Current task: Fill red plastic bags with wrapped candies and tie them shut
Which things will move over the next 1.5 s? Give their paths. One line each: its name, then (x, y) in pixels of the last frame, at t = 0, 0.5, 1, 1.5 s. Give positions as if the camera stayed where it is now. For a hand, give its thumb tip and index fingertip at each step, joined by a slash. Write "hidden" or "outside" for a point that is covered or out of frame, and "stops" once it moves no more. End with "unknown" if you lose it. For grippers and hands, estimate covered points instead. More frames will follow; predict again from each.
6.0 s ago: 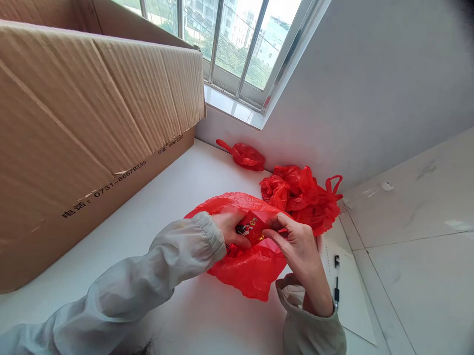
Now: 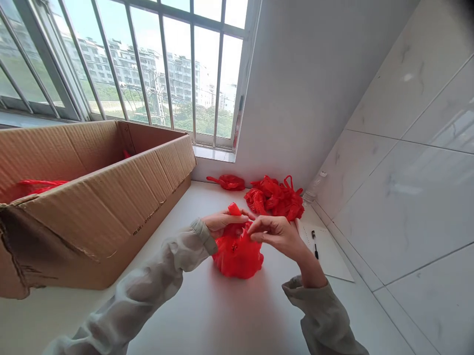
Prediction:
red plastic bag of candies: (238, 250) (240, 256) (237, 255) (237, 261)
right hand: (254, 235)/(252, 235) (244, 225)/(237, 220) (270, 236)/(263, 236) (273, 241)/(265, 238)

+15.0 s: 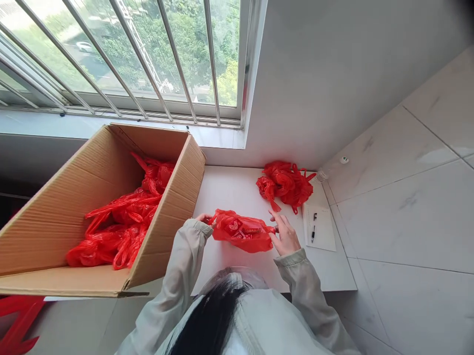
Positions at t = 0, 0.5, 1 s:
left hand: (217, 220)/(213, 222) (217, 245)/(214, 234) (216, 257)/(207, 222)
right hand: (274, 233)/(267, 211) (275, 234)/(268, 216) (275, 245)/(272, 223)

